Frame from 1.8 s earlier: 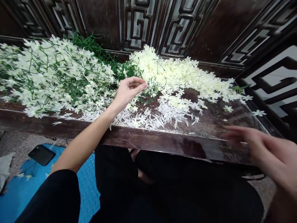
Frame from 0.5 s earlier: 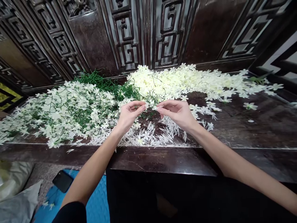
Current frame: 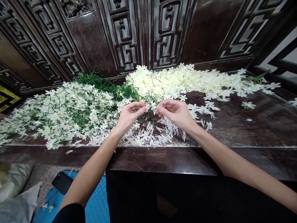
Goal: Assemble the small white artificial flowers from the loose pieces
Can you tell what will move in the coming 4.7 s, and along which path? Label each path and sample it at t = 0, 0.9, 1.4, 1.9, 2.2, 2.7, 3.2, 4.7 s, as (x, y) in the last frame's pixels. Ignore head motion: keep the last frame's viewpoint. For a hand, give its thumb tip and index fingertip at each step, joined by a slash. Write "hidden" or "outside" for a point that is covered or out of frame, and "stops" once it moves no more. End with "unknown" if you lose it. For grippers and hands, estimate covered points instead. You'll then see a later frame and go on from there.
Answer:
small white artificial flower: (148, 107) (152, 112) stops
left hand: (149, 110)/(146, 106) (153, 114)/(152, 110) (152, 115)/(152, 110) (153, 115)/(153, 112) (153, 115)/(153, 112) (153, 114)/(153, 112) (152, 113)/(152, 111) (146, 108)/(146, 105)
right hand: (155, 111)/(156, 111) (152, 115)/(150, 113) (152, 115)/(151, 112) (153, 115)/(150, 115) (154, 116)/(151, 116) (153, 115)/(152, 116) (150, 114)/(149, 115) (152, 115)/(152, 115)

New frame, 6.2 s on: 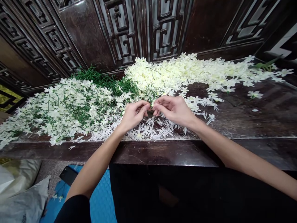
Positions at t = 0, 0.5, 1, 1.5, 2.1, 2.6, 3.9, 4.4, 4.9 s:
small white artificial flower: (153, 105) (152, 107) (152, 107) (153, 104) (151, 103) (114, 84) hidden hidden hidden
left hand: (150, 107)/(153, 110) (150, 109)/(154, 112) (148, 109)/(152, 112) (146, 106)/(151, 105) (145, 104)/(149, 104) (110, 88)/(109, 82) (144, 100)/(144, 97) (136, 96)/(131, 91) (140, 100)/(138, 96)
right hand: (154, 108)/(152, 109) (155, 110)/(152, 111) (153, 111)/(152, 113) (151, 111)/(151, 101) (154, 109)/(151, 105) (165, 90)/(165, 87) (152, 111)/(146, 104) (151, 121)/(151, 123) (155, 109)/(153, 111)

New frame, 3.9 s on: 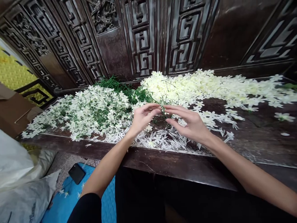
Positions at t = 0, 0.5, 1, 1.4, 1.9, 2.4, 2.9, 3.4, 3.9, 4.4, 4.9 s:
left hand: (160, 110)/(160, 107) (153, 105)/(148, 101) (156, 109)/(154, 105) (153, 123)/(153, 124) (160, 117)/(160, 118) (166, 117)/(164, 119) stops
right hand: (167, 121)/(162, 113) (163, 130)/(163, 132) (169, 119)/(167, 120) (170, 122)/(169, 123) (167, 121)/(162, 120) (164, 123)/(160, 121) stops

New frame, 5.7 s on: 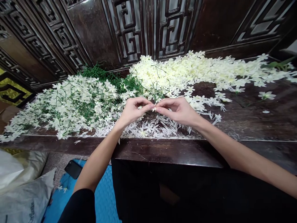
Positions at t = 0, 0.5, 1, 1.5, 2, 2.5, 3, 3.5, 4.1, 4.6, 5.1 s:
small white artificial flower: (154, 109) (154, 109) (155, 108) (157, 107) (157, 107) (163, 102) (159, 104) (151, 100) (156, 104) stops
left hand: (158, 107)/(154, 108) (157, 106)/(155, 107) (156, 107)/(154, 106) (157, 107)/(154, 110) (152, 105)/(150, 109) (149, 104)/(145, 107) (158, 107)/(160, 100) (153, 102)/(150, 104) (156, 104)/(154, 106) (154, 104)/(154, 101) (157, 107)/(156, 105)
right hand: (155, 112)/(151, 111) (155, 112)/(152, 111) (156, 111)/(153, 111) (157, 110)/(155, 111) (161, 109)/(163, 112) (163, 105)/(166, 109) (159, 110)/(162, 114) (156, 109)/(156, 108) (155, 109)/(157, 105) (157, 107)/(160, 103) (156, 110)/(158, 105)

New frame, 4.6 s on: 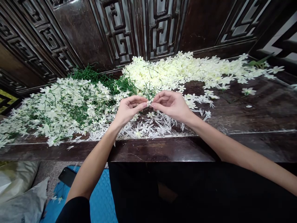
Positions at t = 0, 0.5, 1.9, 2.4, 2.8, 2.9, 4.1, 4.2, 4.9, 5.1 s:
left hand: (147, 104)/(147, 102) (150, 107)/(149, 105) (149, 107)/(149, 104) (150, 106)/(148, 105) (148, 105)/(148, 106) (148, 105)/(149, 106) (150, 107)/(149, 108) (152, 108)/(150, 111) (146, 104)/(147, 101) (146, 104)/(148, 103)
right hand: (150, 107)/(153, 103) (149, 110)/(151, 106) (148, 110)/(150, 109) (148, 109)/(149, 109) (149, 108)/(150, 101) (149, 109)/(148, 101) (150, 103)/(152, 103) (149, 105)/(151, 104) stops

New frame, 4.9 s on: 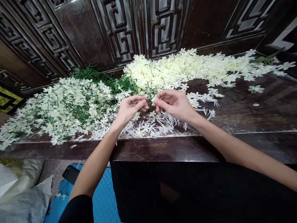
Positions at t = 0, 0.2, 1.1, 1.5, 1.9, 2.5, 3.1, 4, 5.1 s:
small white artificial flower: (154, 100) (153, 101) (152, 103) (152, 106) (152, 106) (153, 103) (154, 104) hidden hidden
left hand: (148, 103)/(149, 100) (148, 103)/(149, 102) (153, 106)/(152, 109) (149, 107)/(151, 109) (150, 107)/(152, 109) (151, 105)/(152, 107) (149, 105)/(153, 107) (134, 91)/(128, 80) (143, 99)/(147, 96)
right hand: (153, 103)/(154, 103) (153, 104)/(153, 104) (154, 108)/(151, 111) (152, 110)/(151, 110) (153, 110)/(152, 111) (151, 107)/(154, 109) (149, 107)/(154, 109) (150, 119)/(148, 111) (150, 125)/(152, 123)

